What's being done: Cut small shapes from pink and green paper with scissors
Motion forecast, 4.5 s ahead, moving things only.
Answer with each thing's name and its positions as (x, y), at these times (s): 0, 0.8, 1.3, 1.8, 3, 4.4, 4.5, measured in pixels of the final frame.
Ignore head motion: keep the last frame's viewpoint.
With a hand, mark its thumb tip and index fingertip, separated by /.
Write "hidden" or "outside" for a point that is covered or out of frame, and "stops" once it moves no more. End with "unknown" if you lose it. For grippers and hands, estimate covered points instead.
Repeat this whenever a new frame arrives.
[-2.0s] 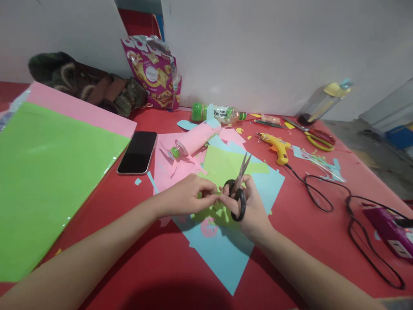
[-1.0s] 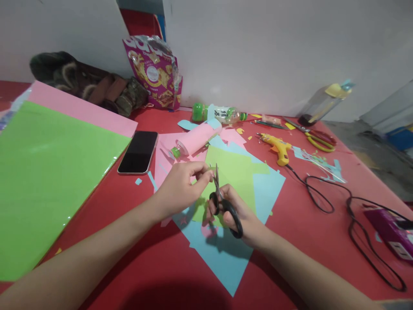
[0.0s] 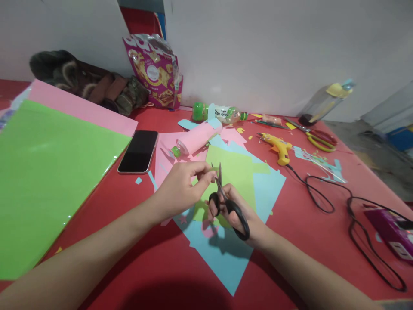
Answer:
left hand: (215, 173)/(213, 183) (215, 173)/(214, 183) (214, 172)/(212, 183) (214, 174)/(205, 187) (213, 175)/(203, 188) (215, 176)/(213, 191) (214, 176)/(212, 191)

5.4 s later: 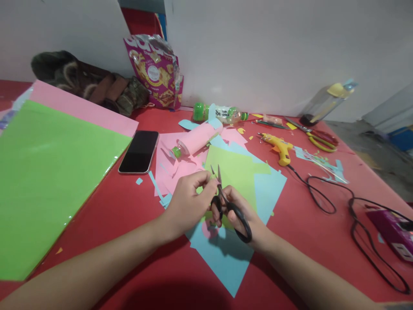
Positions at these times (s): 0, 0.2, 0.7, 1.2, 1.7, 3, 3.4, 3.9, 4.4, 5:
left hand: (217, 180)/(212, 195) (217, 179)/(210, 196) (220, 178)/(214, 197) (216, 179)/(213, 197) (217, 179)/(213, 198) (221, 181)/(217, 201) (219, 182)/(213, 203) (220, 182)/(211, 203) (220, 185)/(213, 205) (219, 184)/(212, 207)

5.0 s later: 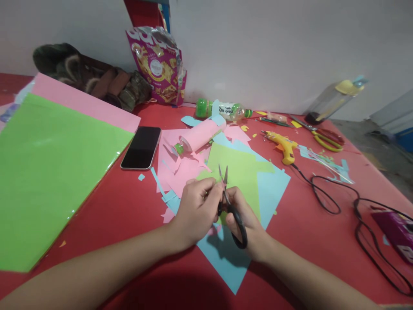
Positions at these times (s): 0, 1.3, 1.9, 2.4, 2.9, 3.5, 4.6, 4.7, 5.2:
black-handled scissors: (227, 200) (227, 200) (226, 200) (225, 198) (224, 197) (250, 180) (254, 182) stops
small green paper piece: (221, 180) (222, 181) (221, 180) (220, 180) (218, 179) (230, 188) stops
left hand: (223, 182)/(215, 205) (222, 184)/(216, 206) (222, 183)/(215, 205) (222, 182)/(214, 205) (219, 180)/(213, 200) (231, 192)/(219, 207) (231, 193)/(224, 203) (233, 192)/(226, 204) (233, 189)/(227, 202)
right hand: (230, 215)/(227, 209) (230, 217)/(225, 210) (228, 214)/(228, 209) (226, 213)/(227, 207) (221, 210)/(226, 204) (233, 188)/(250, 183) (233, 189)/(254, 182) stops

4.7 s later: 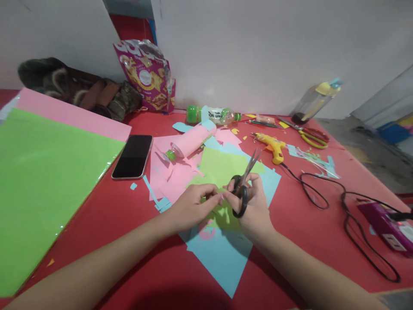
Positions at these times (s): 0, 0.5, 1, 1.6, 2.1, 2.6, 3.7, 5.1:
black-handled scissors: (242, 183) (243, 182) (243, 182) (238, 184) (232, 187) (239, 184) (217, 197) (217, 200)
small green paper piece: (221, 192) (222, 190) (222, 190) (219, 197) (213, 203) (220, 193) (201, 166) (208, 176)
left hand: (224, 195)/(217, 207) (223, 191)/(218, 205) (225, 192)/(220, 205) (220, 199)/(210, 211) (211, 199)/(201, 210) (220, 196)/(212, 209) (198, 167)/(192, 181) (205, 178)/(198, 193)
right hand: (223, 191)/(243, 183) (225, 189)/(246, 184) (225, 189)/(244, 185) (219, 194)/(240, 184) (214, 202)/(234, 187) (219, 196)/(242, 185) (219, 213)/(222, 201) (226, 220)/(221, 205)

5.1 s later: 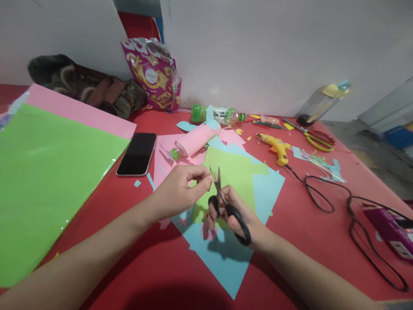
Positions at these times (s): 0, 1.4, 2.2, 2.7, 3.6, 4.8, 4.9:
small green paper piece: (214, 176) (212, 177) (210, 177) (210, 177) (208, 180) (205, 182) (205, 182)
left hand: (210, 178)/(202, 192) (210, 180)/(201, 193) (209, 180)/(198, 193) (207, 180)/(195, 192) (207, 183)/(193, 195) (204, 184)/(190, 199) (203, 183)/(189, 198)
right hand: (232, 220)/(226, 205) (231, 219)/(226, 206) (228, 220)/(225, 208) (226, 219)/(224, 207) (227, 221)/(224, 209) (222, 223)/(222, 209) (222, 224)/(223, 209)

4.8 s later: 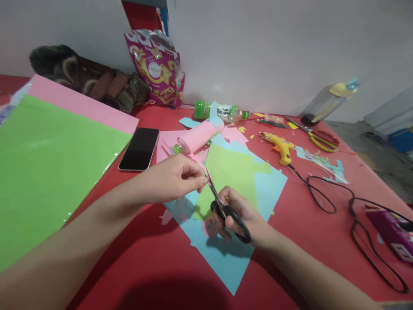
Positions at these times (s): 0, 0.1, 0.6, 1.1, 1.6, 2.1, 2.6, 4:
black-handled scissors: (219, 202) (219, 202) (220, 202) (220, 201) (219, 201) (234, 189) (243, 184) (228, 192)
small green paper piece: (208, 179) (208, 179) (211, 178) (211, 181) (211, 180) (216, 173) (226, 190) (212, 173)
left hand: (208, 181)/(193, 195) (207, 180)/(192, 195) (211, 181)/(193, 194) (211, 182)/(193, 195) (211, 182)/(195, 195) (215, 173)/(207, 189) (222, 193)/(217, 206) (211, 175)/(200, 185)
right hand: (226, 221)/(225, 207) (226, 221)/(226, 207) (232, 219)/(226, 207) (231, 221)/(225, 208) (229, 218)/(226, 207) (230, 201)/(236, 193) (225, 193)/(244, 187) (227, 206)/(233, 195)

